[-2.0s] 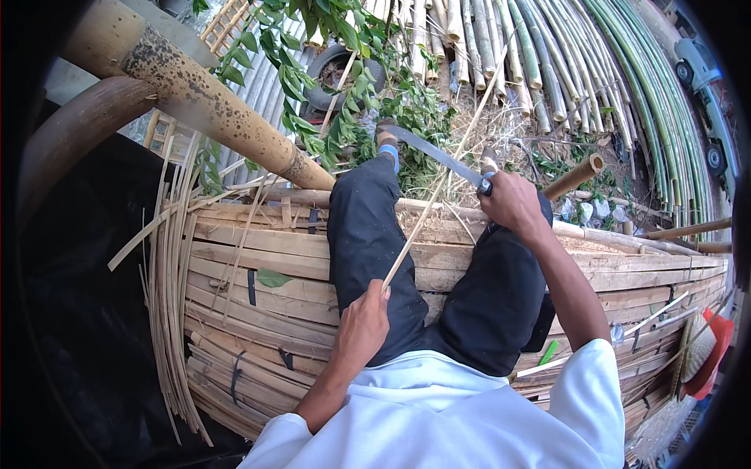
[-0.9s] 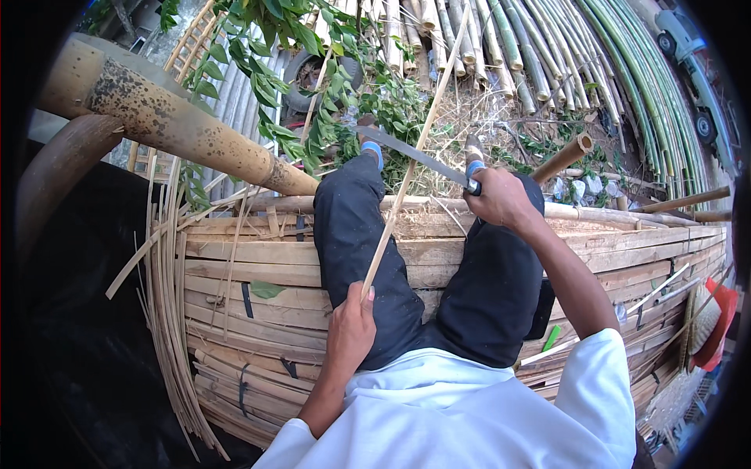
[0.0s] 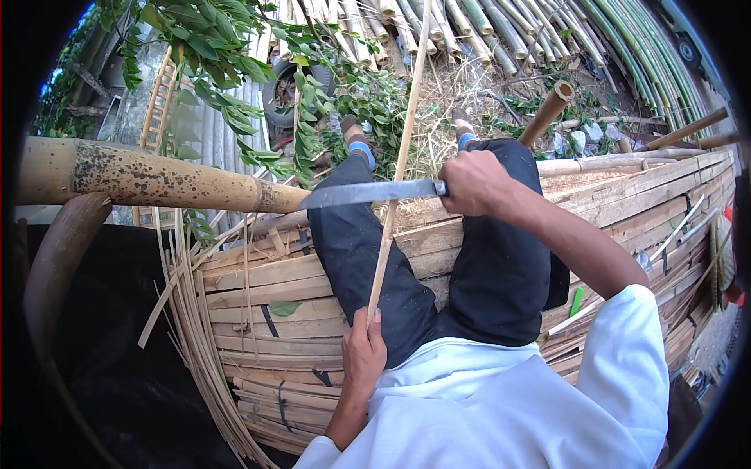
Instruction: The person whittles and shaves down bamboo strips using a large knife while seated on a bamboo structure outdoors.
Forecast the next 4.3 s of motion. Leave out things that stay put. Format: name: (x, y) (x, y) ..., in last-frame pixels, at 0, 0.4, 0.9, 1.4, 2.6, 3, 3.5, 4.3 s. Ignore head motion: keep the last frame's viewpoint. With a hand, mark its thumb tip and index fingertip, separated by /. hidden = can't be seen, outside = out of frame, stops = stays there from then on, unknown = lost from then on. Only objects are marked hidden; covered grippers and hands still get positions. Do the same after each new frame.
large knife with black handle: (381, 191) (399, 149) (381, 189) (420, 98) (367, 235) (434, 119) (393, 187) (465, 56)
long flat bamboo strip: (401, 164) (407, 167) (409, 168) (412, 186) (414, 143) (406, 166) (403, 169) (389, 171)
left hand: (378, 313)/(375, 312) (378, 317)/(374, 316) (378, 326)/(374, 324) (378, 333)/(374, 330) (380, 279)/(378, 277) (375, 299)/(373, 297) (373, 311)/(370, 307) (366, 317)/(364, 315)
right hand: (451, 198)/(459, 191) (461, 167)/(470, 163) (457, 174)/(467, 171) (461, 129)/(474, 132) (439, 229)/(449, 217) (494, 146)/(502, 147) (468, 158)/(479, 153) (478, 91)/(490, 97)

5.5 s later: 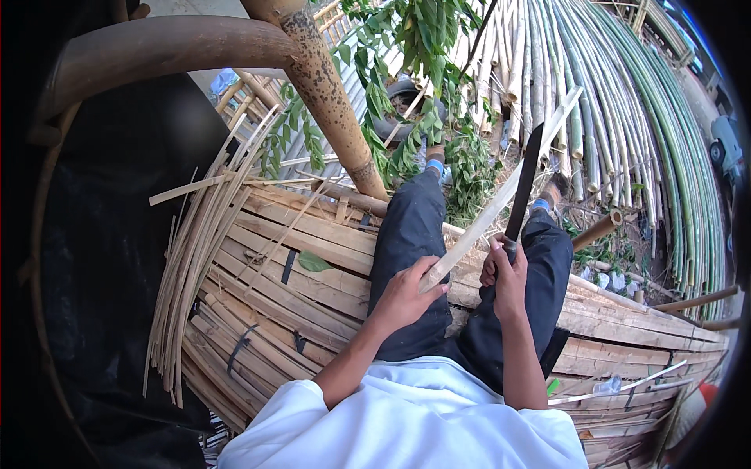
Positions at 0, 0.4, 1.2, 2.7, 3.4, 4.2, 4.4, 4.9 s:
large knife with black handle: (523, 191) (460, 220) (440, 243) (511, 185) (518, 175) (552, 132) (538, 171) (443, 213)
long flat bamboo strip: (505, 193) (498, 177) (477, 213) (482, 212) (472, 221) (491, 220) (508, 215) (442, 199)
left hand: (446, 282)/(437, 258) (443, 264)/(436, 247) (451, 241)/(450, 251) (438, 253)/(432, 275) (411, 278)/(405, 301) (397, 298)/(392, 320) (414, 292)/(410, 308) (423, 241)/(424, 239)
right hand: (492, 239)/(491, 239) (473, 269)/(481, 267) (496, 251)/(501, 247) (540, 213)/(543, 213) (547, 204)/(549, 203) (569, 172)/(571, 177) (536, 188)/(541, 194) (479, 246)/(487, 240)

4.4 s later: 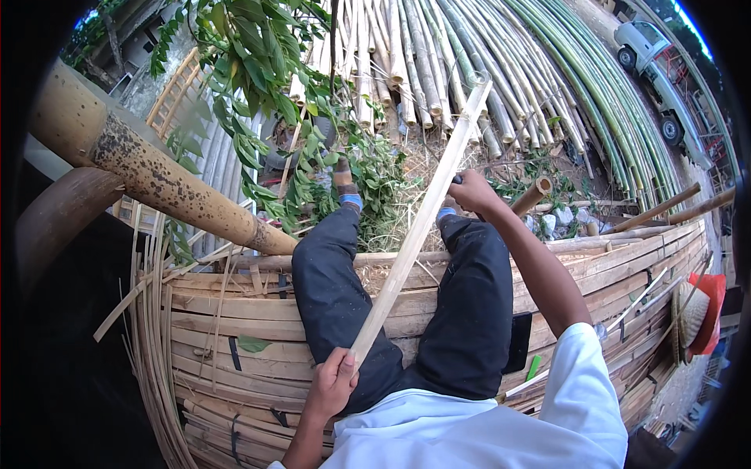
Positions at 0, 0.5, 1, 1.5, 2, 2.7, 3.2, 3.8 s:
large knife with black handle: (439, 163) (347, 258) (336, 288) (363, 246) (351, 271) (383, 208) (415, 165) (330, 300)
long flat bamboo strip: (418, 232) (340, 245) (359, 236) (364, 233) (359, 236) (384, 237) (366, 244) (362, 226)
left hand: (350, 353)/(355, 365) (337, 300)/(339, 292) (348, 306)/(344, 298) (351, 314)/(346, 320) (346, 334)/(341, 340) (347, 361)/(341, 364) (341, 363)/(336, 366) (349, 315)/(340, 312)
right hand: (443, 183)/(451, 185) (399, 277)/(405, 267) (396, 286)/(402, 278) (427, 242)/(429, 235) (416, 254)/(419, 246) (444, 219)/(447, 215) (443, 206)/(446, 202) (388, 312)/(392, 301)

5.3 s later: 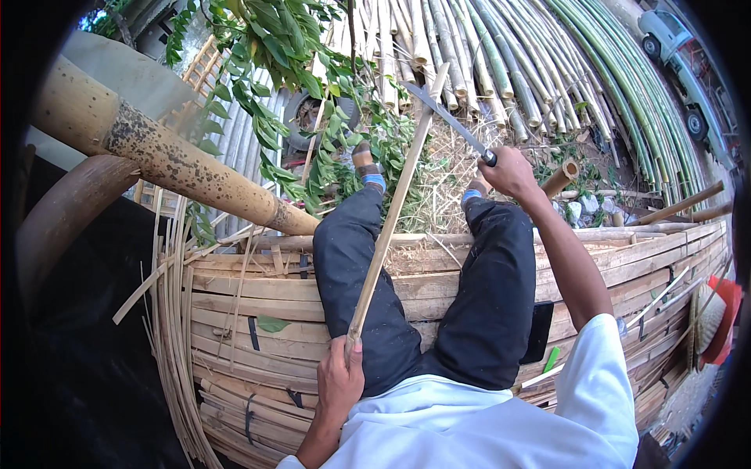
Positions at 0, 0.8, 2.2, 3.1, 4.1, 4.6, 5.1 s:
large knife with black handle: (449, 120) (420, 150) (380, 216) (380, 232) (377, 274) (442, 149) (433, 121)
long flat bamboo strip: (394, 211) (392, 203) (383, 199) (407, 212) (419, 203) (395, 219) (399, 213)
left hand: (359, 341)/(353, 338) (352, 346)/(347, 344) (360, 310)/(352, 313) (381, 316)/(372, 317) (375, 319)/(371, 324) (364, 328)/(359, 334) (359, 343)/(356, 348)
right hand: (480, 161)/(491, 168) (463, 159)/(466, 158) (424, 237)/(435, 234) (442, 243)/(446, 238) (433, 269)/(436, 259) (474, 187)/(479, 191) (467, 166)/(473, 171)

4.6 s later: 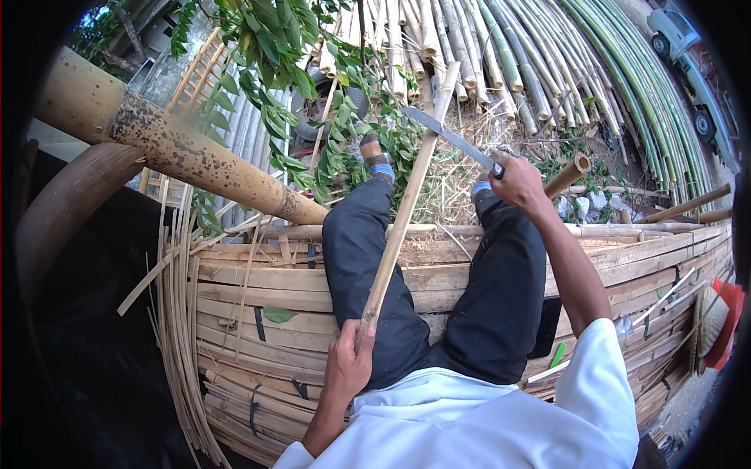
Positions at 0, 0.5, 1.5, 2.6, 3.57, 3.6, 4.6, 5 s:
large knife with black handle: (453, 138) (445, 110) (488, 110) (370, 250) (427, 178) (435, 169) (431, 126) (399, 169)
long flat bamboo strip: (406, 209) (409, 203) (399, 180) (390, 193) (390, 225) (393, 229) (399, 231) (386, 237)
left hand: (373, 320)/(368, 325) (367, 335)/(364, 339) (358, 315)/(362, 318) (372, 290)/(368, 301) (366, 315)/(371, 331) (366, 318)/(371, 334) (366, 333)/(366, 347) (361, 344)/(364, 356)
right hand: (485, 178)/(490, 182) (479, 157)/(484, 161) (479, 134)/(482, 143) (440, 240)/(445, 229) (480, 204)/(489, 202) (483, 200)/(492, 199) (460, 179)/(467, 181) (460, 180)/(465, 179)

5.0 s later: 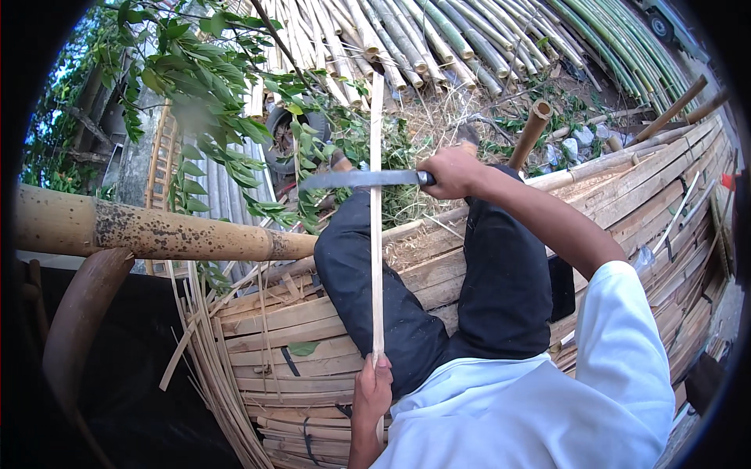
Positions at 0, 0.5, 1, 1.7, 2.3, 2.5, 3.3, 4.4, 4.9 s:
large knife with black handle: (370, 178) (379, 131) (381, 108) (370, 207) (391, 102) (432, 117) (356, 265) (388, 147) (358, 258)
long flat bamboo strip: (377, 246) (383, 249) (384, 248) (378, 264) (389, 237) (364, 259) (370, 213) (366, 236) (376, 235)
left hand: (381, 354)/(389, 364) (383, 359)/(388, 367) (382, 365)/(388, 372) (380, 386)/(388, 393) (382, 393)/(390, 398) (368, 372)/(381, 379) (368, 266)/(377, 275) (361, 289)/(377, 313) (368, 273)/(381, 299)
right hand: (431, 169)/(436, 166) (431, 161)/(437, 160) (429, 146)/(436, 144) (419, 157)/(427, 154) (436, 129)/(446, 130) (428, 155)/(438, 162) (408, 257)/(405, 246) (426, 182)/(433, 183) (411, 252)/(411, 247)

